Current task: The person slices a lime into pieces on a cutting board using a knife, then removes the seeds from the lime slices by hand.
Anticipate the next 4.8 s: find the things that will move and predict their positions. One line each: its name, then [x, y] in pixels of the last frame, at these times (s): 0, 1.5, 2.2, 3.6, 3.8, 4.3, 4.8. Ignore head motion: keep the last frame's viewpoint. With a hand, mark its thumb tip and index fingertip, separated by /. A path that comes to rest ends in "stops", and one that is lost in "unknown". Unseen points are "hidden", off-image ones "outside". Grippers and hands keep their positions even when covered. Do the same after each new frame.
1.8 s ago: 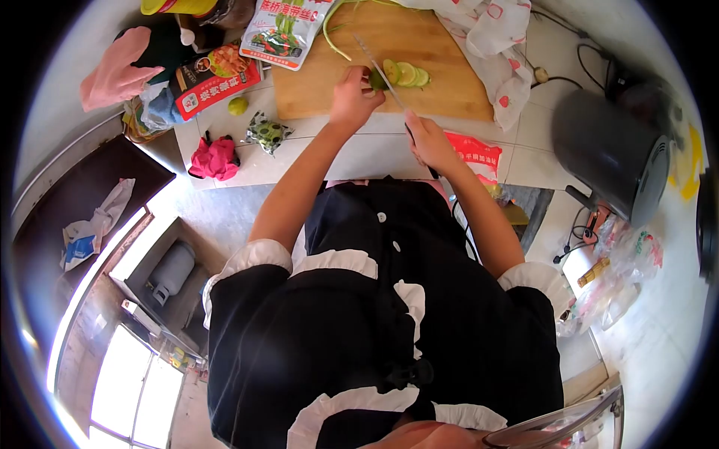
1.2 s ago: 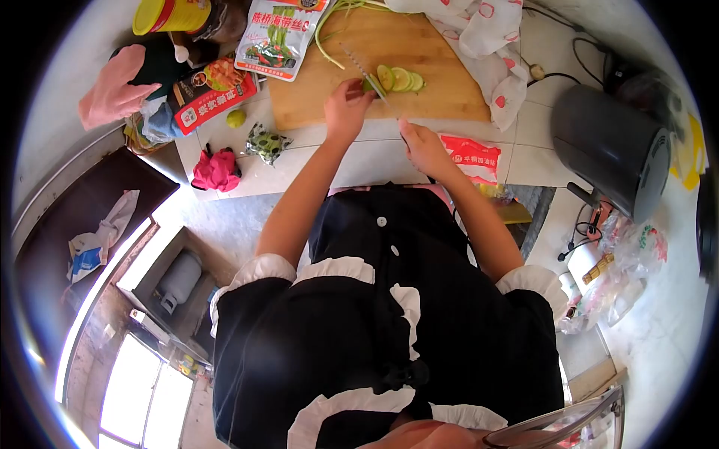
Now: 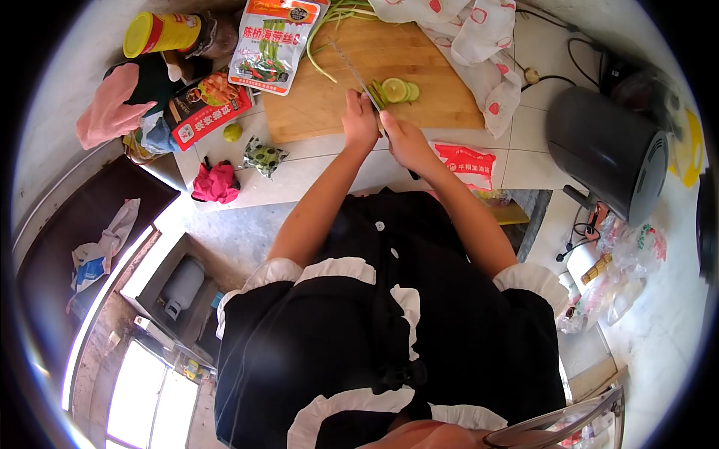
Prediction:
left hand: [366, 94]/[364, 101] [362, 93]/[360, 98] [351, 96]/[354, 102] [361, 111]/[352, 95] [362, 110]/[354, 96] [358, 111]/[350, 95] [369, 110]/[355, 90]
right hand: [383, 112]/[383, 137] [384, 114]/[386, 137] [394, 115]/[397, 141] [384, 129]/[386, 156] [383, 130]/[386, 156] [389, 130]/[390, 158] [398, 122]/[395, 152]

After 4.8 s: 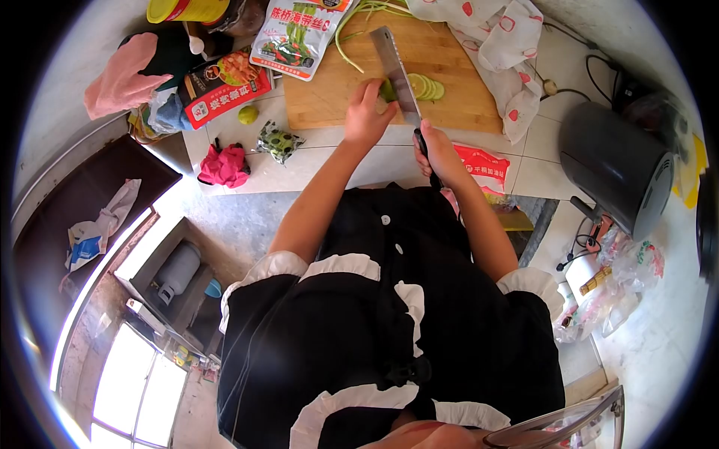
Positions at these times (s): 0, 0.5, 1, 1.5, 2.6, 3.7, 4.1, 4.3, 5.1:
steel cleaver with black handle: [402, 89] [402, 89] [393, 95] [395, 97] [386, 97] [389, 102] [384, 95] [390, 101] [378, 90]
left hand: [395, 104]/[382, 82] [392, 104]/[384, 85] [383, 107]/[374, 92] [383, 105]/[374, 89] [382, 99]/[375, 91] [381, 100]/[376, 94] stops
right hand: [425, 119]/[419, 148] [428, 118]/[427, 146] [420, 121]/[421, 150] [420, 127]/[420, 155] [411, 127]/[413, 154] [413, 132]/[418, 157] [405, 119]/[407, 147] [414, 131]/[421, 157] [402, 117]/[404, 143]

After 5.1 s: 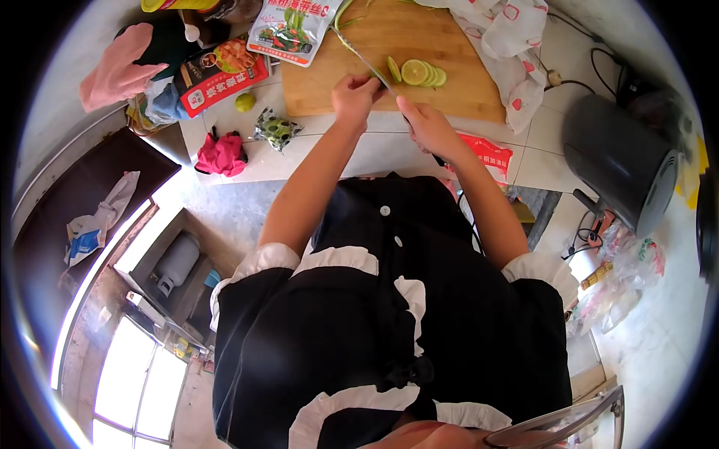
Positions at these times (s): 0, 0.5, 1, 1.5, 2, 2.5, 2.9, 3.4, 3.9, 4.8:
steel cleaver with black handle: [377, 75] [382, 78] [391, 92] [389, 90] [390, 88] [387, 76] [385, 64] [392, 68] [392, 67] [401, 87]
left hand: [378, 81]/[373, 81] [377, 79]/[373, 81] [375, 77]/[372, 80] [374, 78]/[372, 80] [379, 77]/[377, 82] [380, 76]/[381, 80] [384, 81]/[384, 84] [377, 77]/[379, 80] [363, 82]/[362, 83] [353, 115]/[361, 113]
right hand: [403, 103]/[405, 130] [406, 105]/[414, 132] [416, 121]/[418, 144] [413, 115]/[420, 141] [409, 115]/[410, 138] [405, 101]/[409, 126] [400, 83]/[402, 111] [412, 84]/[416, 114] [421, 93]/[420, 124] [438, 119]/[424, 153]

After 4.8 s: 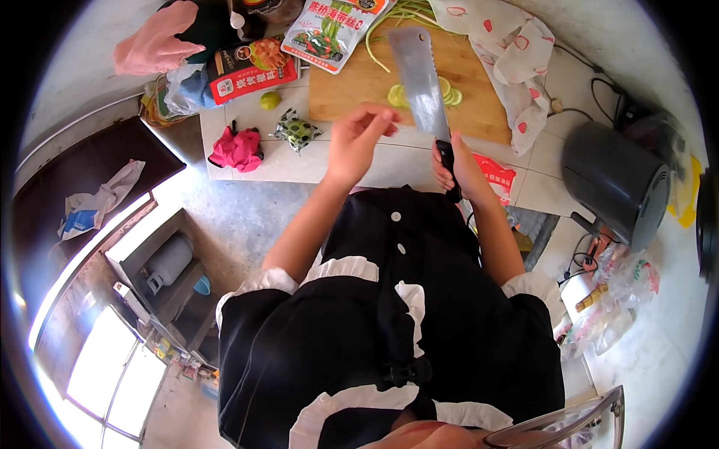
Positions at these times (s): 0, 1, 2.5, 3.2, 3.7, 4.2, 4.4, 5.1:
steel cleaver with black handle: [425, 99] [459, 94] [348, 102] stops
green lime with a cut face: [397, 97] [388, 94] [323, 161] [335, 178] [354, 185] [370, 192] [376, 193] [386, 191]
left hand: [385, 114]/[392, 113] [397, 104]/[383, 84] [331, 179]/[318, 135] [340, 203]/[334, 146] [353, 214]/[354, 159] [369, 212]/[377, 166] [376, 213]/[386, 168] [384, 219]/[393, 162]
right hand: [456, 129]/[441, 160] [486, 129]/[464, 156] [363, 139]/[378, 130] [352, 176]/[343, 169] [380, 190]/[379, 188] [398, 201]/[395, 196] [399, 204]/[400, 200] [411, 204]/[417, 201]

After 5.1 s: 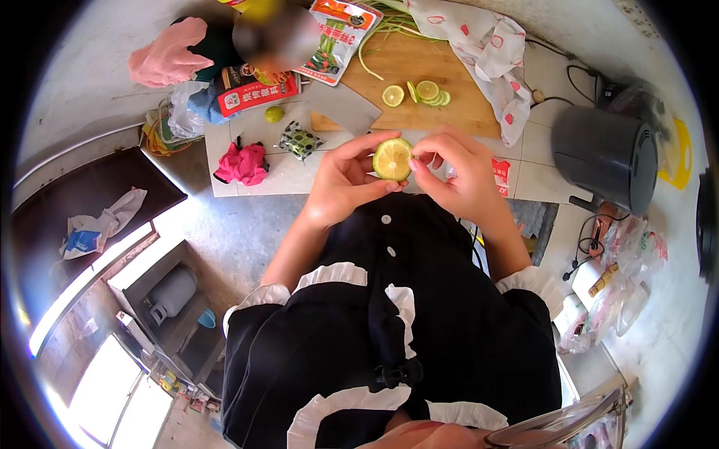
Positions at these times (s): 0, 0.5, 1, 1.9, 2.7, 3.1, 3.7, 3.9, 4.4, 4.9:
green lime with a cut face: [393, 159] [392, 160] [390, 170] [397, 176] [402, 170] [402, 176] [393, 161] [395, 164] [397, 171] [388, 159]
left hand: [393, 186]/[397, 133] [394, 185]/[398, 135] [391, 193]/[401, 147] [391, 196]/[405, 154] [399, 191]/[413, 141] [398, 192]/[411, 150] [394, 185]/[397, 139] [398, 188]/[401, 142] [398, 196]/[405, 149] [388, 182]/[394, 136]
right hand: [418, 165]/[422, 159] [418, 163]/[415, 156] [414, 172]/[413, 168] [416, 169]/[409, 157] [411, 164]/[403, 150] [410, 162]/[401, 155] [423, 161]/[419, 150] [419, 167]/[416, 159] [421, 169]/[424, 162] [433, 177]/[434, 167]

